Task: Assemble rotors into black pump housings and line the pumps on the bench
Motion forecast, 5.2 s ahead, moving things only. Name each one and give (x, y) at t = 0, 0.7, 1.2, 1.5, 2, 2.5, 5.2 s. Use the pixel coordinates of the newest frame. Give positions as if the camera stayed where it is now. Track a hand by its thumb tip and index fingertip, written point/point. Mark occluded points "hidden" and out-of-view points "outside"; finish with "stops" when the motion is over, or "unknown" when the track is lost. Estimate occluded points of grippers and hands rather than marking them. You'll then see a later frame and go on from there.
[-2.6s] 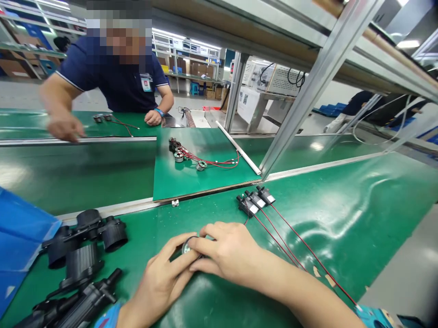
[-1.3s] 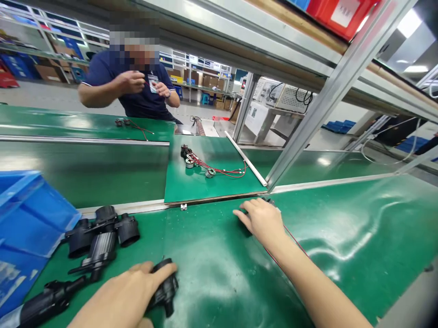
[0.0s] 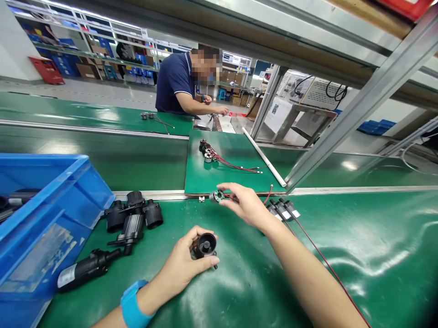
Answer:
black pump housing: (205, 248) (216, 254) (214, 254) (214, 241) (223, 253) (256, 224) (262, 220)
rotor with red wire: (218, 196) (220, 247) (214, 248) hidden hidden hidden hidden
left hand: (219, 256)/(212, 240) (220, 261)/(212, 224) (212, 258)/(216, 247) (211, 252)/(218, 248) (214, 246)/(224, 229) (156, 224)/(173, 216) unknown
right hand: (221, 202)/(217, 189) (226, 257)/(211, 232) (216, 261)/(212, 240) (217, 254)/(215, 236) (241, 284)/(234, 263) (260, 241)/(253, 230) (245, 281)/(255, 286)

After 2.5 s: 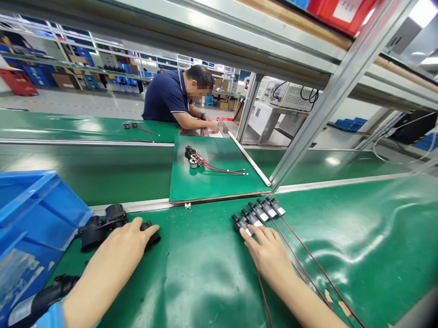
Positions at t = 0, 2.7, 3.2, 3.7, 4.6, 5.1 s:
black pump housing: (242, 226) (248, 219) stops
black pump housing: hidden hidden (200, 264) (236, 225) stops
black pump housing: (151, 236) hidden hidden (185, 234) (182, 242) (191, 248)
rotor with red wire: hidden hidden hidden hidden (199, 164) (195, 240)
right hand: (247, 243)/(240, 232) (231, 285)/(241, 290) (214, 280)/(207, 268) (235, 229)/(236, 225) (198, 167)/(202, 163) (191, 253)/(192, 233)

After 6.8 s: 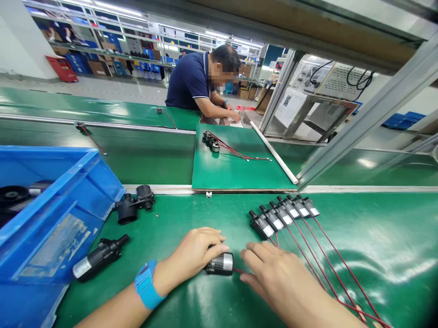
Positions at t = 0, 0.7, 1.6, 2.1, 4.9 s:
black pump housing: (220, 263) (255, 226) (266, 220) (272, 216) (272, 216)
black pump housing: (144, 196) (174, 212) (204, 231) (206, 224) (262, 219)
black pump housing: (127, 209) (127, 209) (127, 209) (127, 209) (218, 238)
rotor with red wire: hidden hidden (213, 146) (219, 183) hidden
left hand: (227, 244)/(227, 249) (177, 215)/(177, 203) (216, 239)/(215, 216) (211, 231)/(205, 203) (223, 245)/(225, 225)
right hand: (243, 279)/(244, 267) (258, 240)/(254, 222) (217, 145)/(212, 140) (218, 190)/(215, 175) (235, 191)/(236, 179)

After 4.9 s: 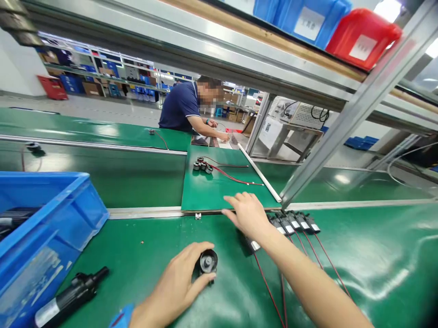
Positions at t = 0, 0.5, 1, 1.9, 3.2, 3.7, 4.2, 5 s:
black pump housing: (207, 263) (207, 259) (206, 256) (217, 277) (212, 273) (207, 281) (239, 241) (242, 244)
black pump housing: (68, 298) (68, 298) (68, 298) (68, 298) (68, 298) hidden hidden (189, 275)
rotor with red wire: hidden hidden (206, 184) (221, 272) hidden hidden hidden hidden
rotor with red wire: hidden hidden hidden (225, 187) (225, 187) (225, 187) (225, 187) (213, 187)
right hand: (224, 211)/(225, 200) (188, 164)/(195, 159) (200, 192)/(203, 182) (213, 298)/(227, 268) (232, 284)/(232, 271) (224, 297)/(214, 282) (234, 248)/(239, 241) (216, 187)/(213, 182)

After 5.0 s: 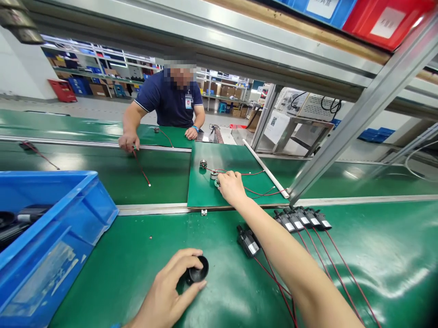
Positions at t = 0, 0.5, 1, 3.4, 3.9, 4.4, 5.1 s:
black pump housing: (196, 271) (197, 273) (203, 277) (238, 247) stops
black pump housing: hidden hidden hidden hidden hidden (164, 284) (198, 265)
black pump housing: hidden hidden hidden hidden hidden outside (130, 272)
rotor with red wire: (218, 183) (203, 268) (204, 269) hidden hidden hidden hidden
rotor with red wire: (226, 184) (226, 184) (226, 184) (226, 184) (231, 182) (232, 198) (244, 258)
left hand: (200, 278)/(200, 266) (205, 282)/(202, 255) (203, 283)/(197, 253) unknown
right hand: (221, 183)/(218, 178) (205, 291)/(204, 256) (196, 300)/(199, 258) (235, 214)/(231, 206) (233, 187)/(222, 178) (233, 200)/(228, 188) (229, 264)/(222, 240)

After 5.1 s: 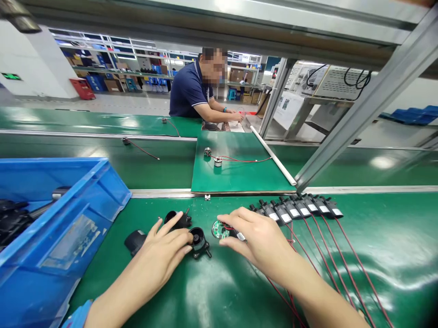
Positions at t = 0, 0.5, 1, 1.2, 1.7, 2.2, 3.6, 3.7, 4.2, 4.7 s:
black pump housing: (197, 242) (203, 261) (202, 263) (203, 263) (201, 262) (219, 248) (223, 237) (223, 237) (223, 237) hidden
black pump housing: (177, 221) (178, 215) (178, 215) (178, 215) (178, 215) (178, 215) (187, 243) (183, 241) (183, 239) (196, 251)
rotor with red wire: (220, 230) (207, 247) (203, 254) (204, 254) (197, 255) hidden hidden hidden hidden hidden
rotor with red wire: (218, 161) (218, 161) (218, 161) (218, 161) (218, 161) (218, 161) (206, 155) (205, 157) (206, 168) (201, 244)
left hand: (187, 247)/(193, 242) (208, 265)/(205, 237) (209, 266)/(198, 236) (210, 268)/(198, 237) (198, 268)/(209, 263) (215, 253)/(224, 241) (190, 248)/(189, 228) (190, 246)/(188, 228) (189, 245)/(186, 227) (199, 259)/(193, 228)
right hand: (223, 242)/(218, 220) (207, 264)/(206, 237) (203, 274)/(206, 246) (199, 287)/(211, 248) (201, 281)/(200, 254) (263, 281)/(246, 273) (206, 157)/(208, 155) (209, 158)/(208, 157) (204, 174)/(204, 164) (191, 265)/(199, 237)

